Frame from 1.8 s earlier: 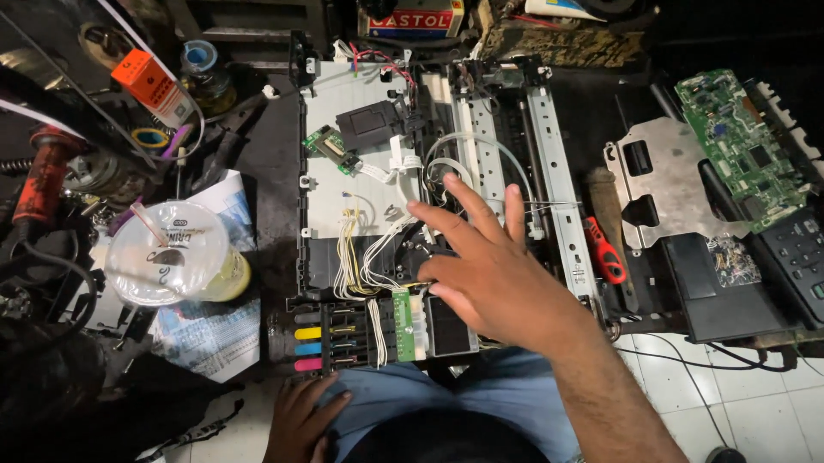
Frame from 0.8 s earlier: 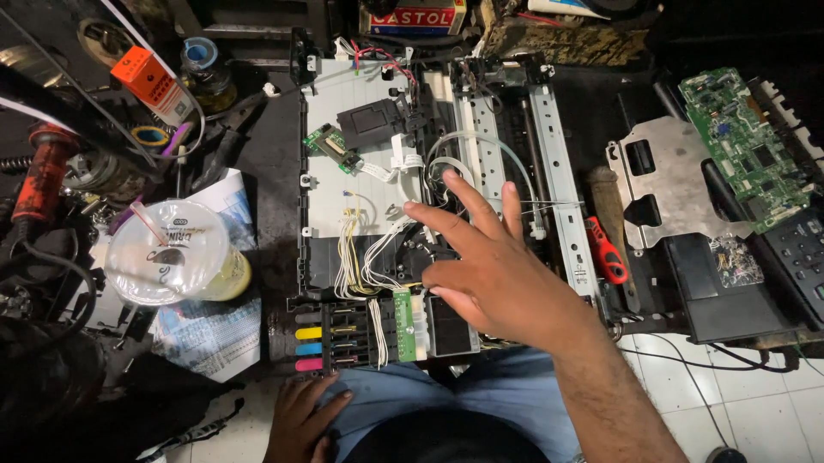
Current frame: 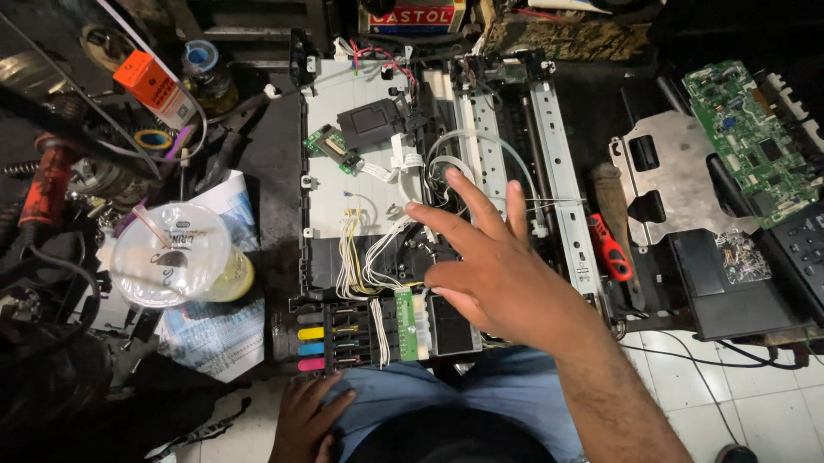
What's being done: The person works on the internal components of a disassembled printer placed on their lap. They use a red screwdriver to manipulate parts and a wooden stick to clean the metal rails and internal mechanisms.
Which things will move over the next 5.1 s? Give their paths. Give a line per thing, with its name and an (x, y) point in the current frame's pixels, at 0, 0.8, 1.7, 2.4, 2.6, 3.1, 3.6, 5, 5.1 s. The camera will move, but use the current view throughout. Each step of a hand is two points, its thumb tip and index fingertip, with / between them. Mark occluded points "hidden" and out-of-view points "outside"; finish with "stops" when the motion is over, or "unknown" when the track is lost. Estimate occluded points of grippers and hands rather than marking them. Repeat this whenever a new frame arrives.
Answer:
right hand: (435, 290)/(451, 297) (663, 327)/(667, 322) (453, 375)/(447, 285) (436, 370)/(440, 288) (430, 366)/(442, 290) (435, 353)/(446, 302) (443, 362)/(451, 296) (627, 372)/(622, 373) (588, 367)/(589, 364)

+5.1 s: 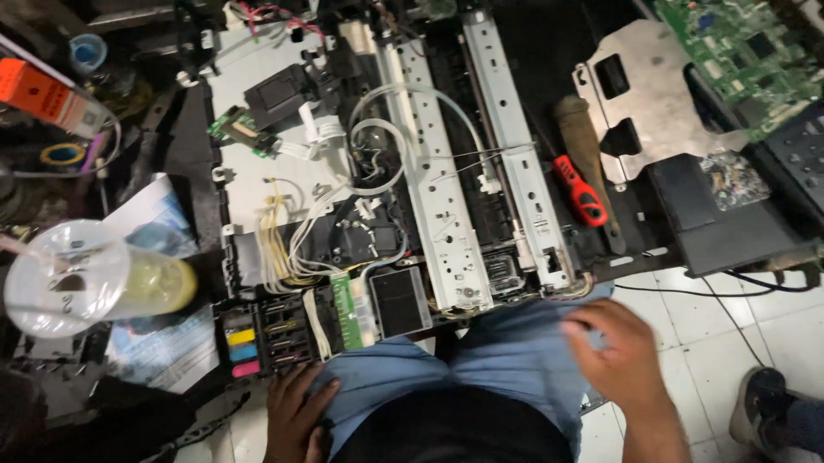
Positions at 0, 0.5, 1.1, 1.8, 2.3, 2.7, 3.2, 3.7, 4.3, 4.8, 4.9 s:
small wire spring clip: (443, 226) (443, 226) (443, 226) (443, 226) (450, 228) (448, 227) (459, 231) (455, 228) (451, 233) hidden hidden
left hand: (321, 419)/(337, 378) (326, 402)/(339, 379) (333, 428)/(338, 381) (322, 428)/(339, 384) (322, 420)/(336, 379) (320, 422)/(336, 378) (318, 420)/(336, 378) (320, 411)/(337, 379) (318, 415)/(338, 381) (334, 396)/(336, 380) (334, 391)/(335, 378)
right hand: (571, 325)/(573, 321) (510, 303)/(512, 286) (531, 369)/(526, 333) (476, 250)/(468, 215) (449, 237)/(459, 218) (450, 235)/(456, 223) (461, 241)/(457, 229) (468, 233)/(463, 228) (458, 236)/(446, 223) (673, 194)/(676, 183) (676, 220)/(681, 211)

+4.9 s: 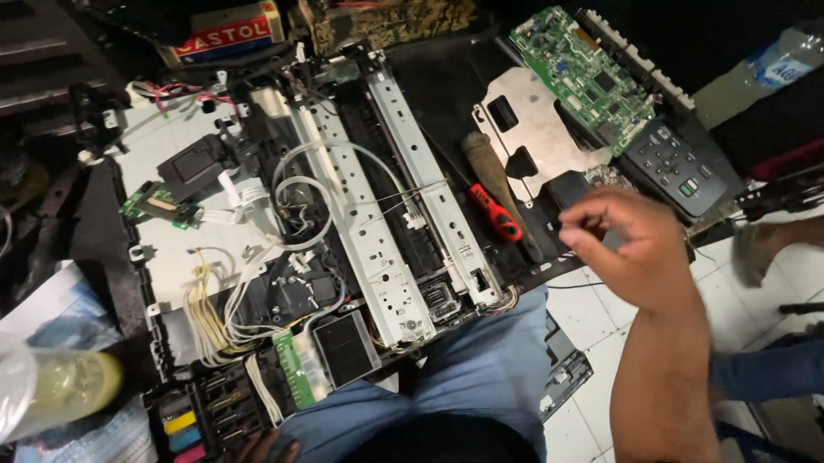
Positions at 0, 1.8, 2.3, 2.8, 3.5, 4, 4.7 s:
wooden-handled brush: (497, 186) (516, 182) (562, 194) (686, 279) (676, 306) (638, 303) (661, 309)
right hand: (562, 229)/(564, 222) (538, 251)/(545, 231) (617, 220)/(629, 207) (797, 293)/(745, 272) (719, 289)/(708, 279) (665, 281)/(659, 272) (701, 283)/(694, 271)

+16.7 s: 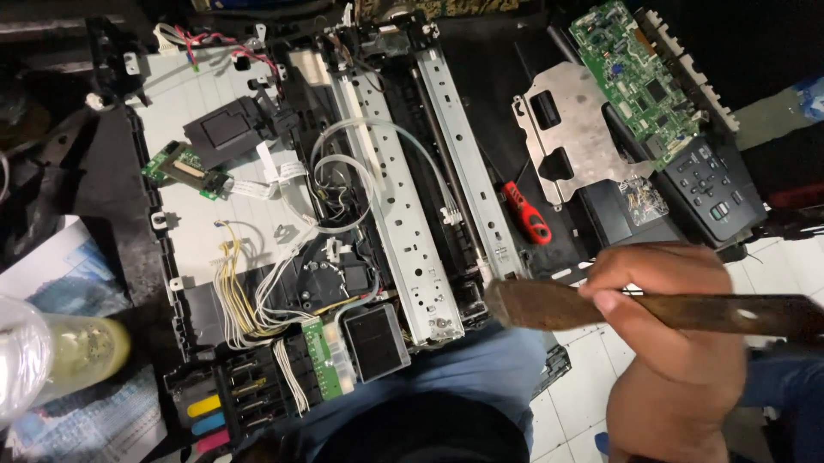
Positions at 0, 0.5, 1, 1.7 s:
wooden-handled brush: (650, 310) (663, 289) (399, 453) hidden
right hand: (593, 283)/(582, 294) (636, 271)/(615, 270) (602, 379)/(569, 336) (561, 359)/(564, 299)

